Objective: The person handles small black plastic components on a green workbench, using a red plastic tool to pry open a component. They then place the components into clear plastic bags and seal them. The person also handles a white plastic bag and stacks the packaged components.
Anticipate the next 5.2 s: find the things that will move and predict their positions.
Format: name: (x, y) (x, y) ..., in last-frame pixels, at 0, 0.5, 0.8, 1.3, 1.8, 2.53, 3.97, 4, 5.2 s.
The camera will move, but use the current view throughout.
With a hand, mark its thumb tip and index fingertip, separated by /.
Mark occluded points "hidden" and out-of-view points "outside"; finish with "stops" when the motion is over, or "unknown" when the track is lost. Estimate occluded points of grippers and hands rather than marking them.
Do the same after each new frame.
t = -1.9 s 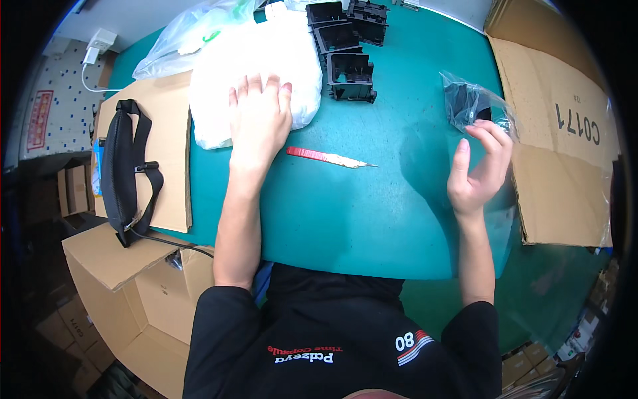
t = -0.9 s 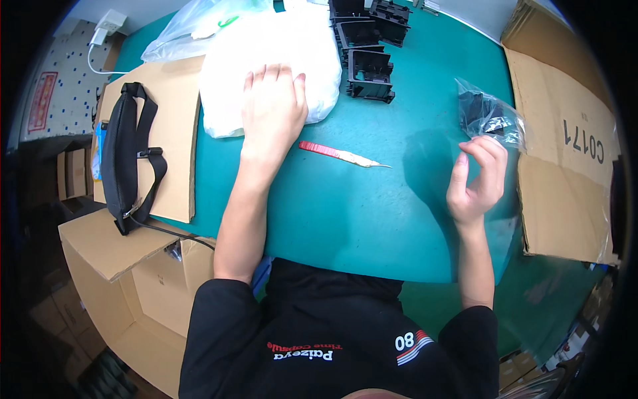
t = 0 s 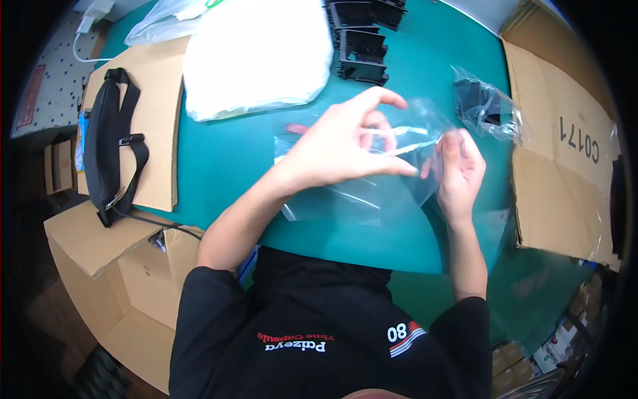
black plastic component: (363, 57) (363, 57) (363, 57) (363, 57) (363, 57) (363, 57) (422, 170) (420, 163) (383, 119)
clear plastic bag: (401, 150) (409, 134) (401, 116) (398, 129) (402, 151) (386, 141) (410, 109) (409, 106) (388, 101)
clear plastic bag: (324, 195) (351, 219) stops
left hand: (401, 165)/(401, 124) (383, 120)/(384, 118) (383, 113)/(386, 117) (413, 166)/(393, 155) (390, 153)/(377, 154) (367, 127)/(377, 108) (407, 182)/(414, 144) (407, 177)/(418, 143) (391, 145)/(369, 105)
right hand: (444, 136)/(434, 145) (459, 120)/(443, 137) (444, 119)/(432, 129) (371, 177)/(389, 159) (407, 156)/(419, 142) (422, 154)/(419, 132) (445, 123)/(438, 105) (445, 124)/(434, 105) (390, 168)/(403, 160)

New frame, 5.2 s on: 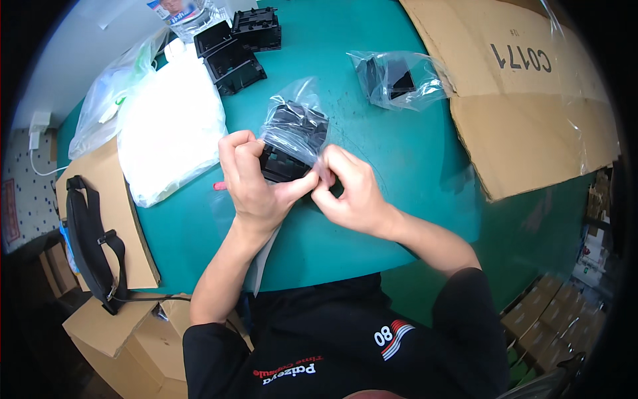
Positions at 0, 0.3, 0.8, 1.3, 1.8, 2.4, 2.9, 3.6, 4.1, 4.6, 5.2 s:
black plastic component: (293, 143) (314, 142) (325, 125) (307, 131) (331, 130) (359, 81) (356, 86) stops
clear plastic bag: (295, 122) (310, 123) (322, 132) (309, 132) (334, 129) (364, 83) (361, 89) stops
clear plastic bag: (263, 255) (263, 255) (263, 255) (263, 255) (263, 255) (263, 255) (235, 254) (290, 167) (271, 168) (289, 168) (273, 147)
left hand: (309, 164)/(263, 142) (295, 154)/(286, 148) (309, 173)/(309, 157) (277, 141)/(268, 129) (302, 155)/(309, 129) (292, 153)/(285, 160) (291, 130)/(282, 152) (258, 135)/(257, 126) (211, 124)/(229, 128) (257, 133)/(237, 143) (340, 201)/(321, 148)
right hand: (317, 185)/(324, 173) (313, 157)/(331, 145) (336, 130)/(355, 137) (345, 129)/(338, 125) (338, 127)/(352, 116) (381, 98)/(415, 65) (287, 282)/(275, 242) (343, 137)/(349, 99) (338, 150)/(330, 130) (338, 137)/(355, 168) (316, 171)/(325, 178)

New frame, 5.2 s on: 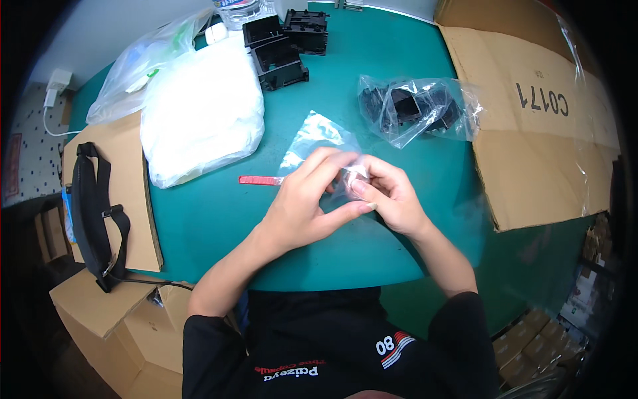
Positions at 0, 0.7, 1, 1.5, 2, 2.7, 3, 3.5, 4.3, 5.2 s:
black plastic component: (279, 65) (279, 65) (279, 65) (279, 65) (279, 65) (279, 65) (279, 65) (281, 79) (338, 173) (338, 166)
clear plastic bag: (324, 152) (312, 160) (340, 168) (335, 165) (326, 168) (332, 170) (338, 159) (343, 150) (350, 122) (354, 141)
left hand: (366, 213)/(356, 159) (343, 183)/(341, 173) (316, 167)/(310, 154) (308, 161)/(310, 150) (307, 163)/(302, 164) (313, 150)/(315, 138) (308, 147)/(290, 60) (277, 100)/(269, 86) (319, 198)/(331, 158) (329, 192)/(319, 156)
right hand: (349, 181)/(355, 189) (349, 185)/(362, 185) (361, 165)/(376, 150) (364, 173)/(372, 169) (350, 181)/(363, 173) (360, 171)/(354, 141) (365, 180)/(339, 153) (357, 164)/(353, 145) (374, 142)/(354, 126) (370, 171)/(373, 168)

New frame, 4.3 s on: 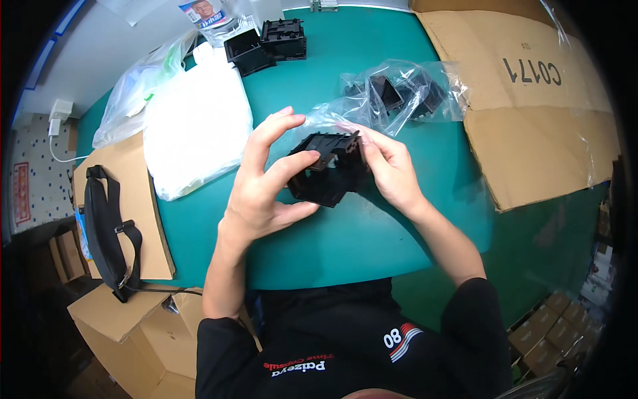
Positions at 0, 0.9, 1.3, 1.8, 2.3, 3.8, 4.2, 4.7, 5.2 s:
black plastic component: (325, 170) (326, 162) (330, 159) (332, 154) (345, 140) (327, 168) (317, 157) (322, 151) (330, 153)
clear plastic bag: (334, 120) (337, 137) (341, 124) (345, 126) (342, 121) (332, 170) (319, 161) (326, 155) (328, 153)
left hand: (311, 196)/(314, 155) (321, 189)/(304, 155) (328, 183)/(294, 155) (338, 179)/(302, 144) (331, 168)/(335, 146) (301, 156)/(308, 140) (282, 139)/(288, 131) (284, 145)/(291, 131) (302, 180)/(298, 134)
right hand: (359, 135)/(340, 123) (358, 164)/(358, 160) (357, 155)/(368, 152) (340, 175)/(352, 176) (355, 150)/(352, 137) (353, 183)/(345, 146) (340, 193)/(335, 153) (354, 174)/(366, 167) (362, 163)/(385, 169)

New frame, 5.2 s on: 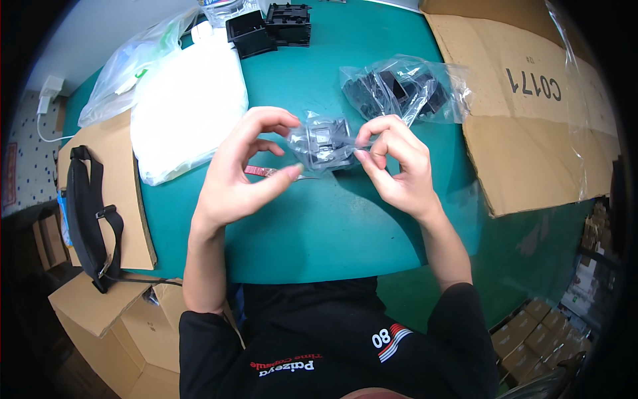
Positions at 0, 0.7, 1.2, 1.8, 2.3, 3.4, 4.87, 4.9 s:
black plastic component in clear bag: (427, 95) (427, 95) (427, 95) (427, 95) (427, 95) (427, 95) (384, 112) (384, 113)
black plastic component: (378, 94) (378, 94) (378, 94) (378, 94) (378, 94) (358, 124) (329, 119) (329, 118)
black plastic component: (329, 144) (332, 141) (335, 141) (330, 133) (313, 126) (319, 127) (283, 121) (283, 121)
clear plastic bag: (384, 94) (384, 94) (384, 94) (384, 94) (384, 94) (356, 117) (329, 117) (329, 117)
clear plastic bag: (327, 144) (337, 146) (337, 141) (331, 131) (313, 122) (317, 119) (282, 117) (282, 117)
left hand: (298, 170)/(298, 121) (326, 173)/(318, 127) (316, 150)/(319, 141) (324, 159)/(325, 143) (304, 151)/(316, 130) (346, 152)/(348, 122) (320, 146)/(317, 122) (319, 146)/(317, 122)
right hand: (360, 157)/(384, 165) (364, 167)/(388, 157) (355, 185)/(370, 150) (366, 157)/(381, 131) (348, 171)/(383, 102) (359, 140)/(362, 132) (400, 151)/(422, 91) (402, 150)/(424, 94)

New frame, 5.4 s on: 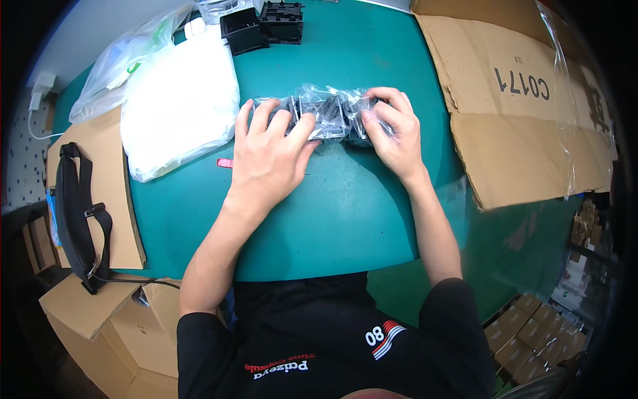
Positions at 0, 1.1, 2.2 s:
black plastic component: (323, 116) (330, 111) (341, 99)
clear plastic bag: (323, 113) (329, 106) (344, 94)
left hand: (311, 143)/(310, 121) (342, 156)/(353, 123) (351, 146)/(346, 123)
right hand: (362, 118)/(368, 116) (361, 96)/(362, 100) (432, 95)/(414, 77)

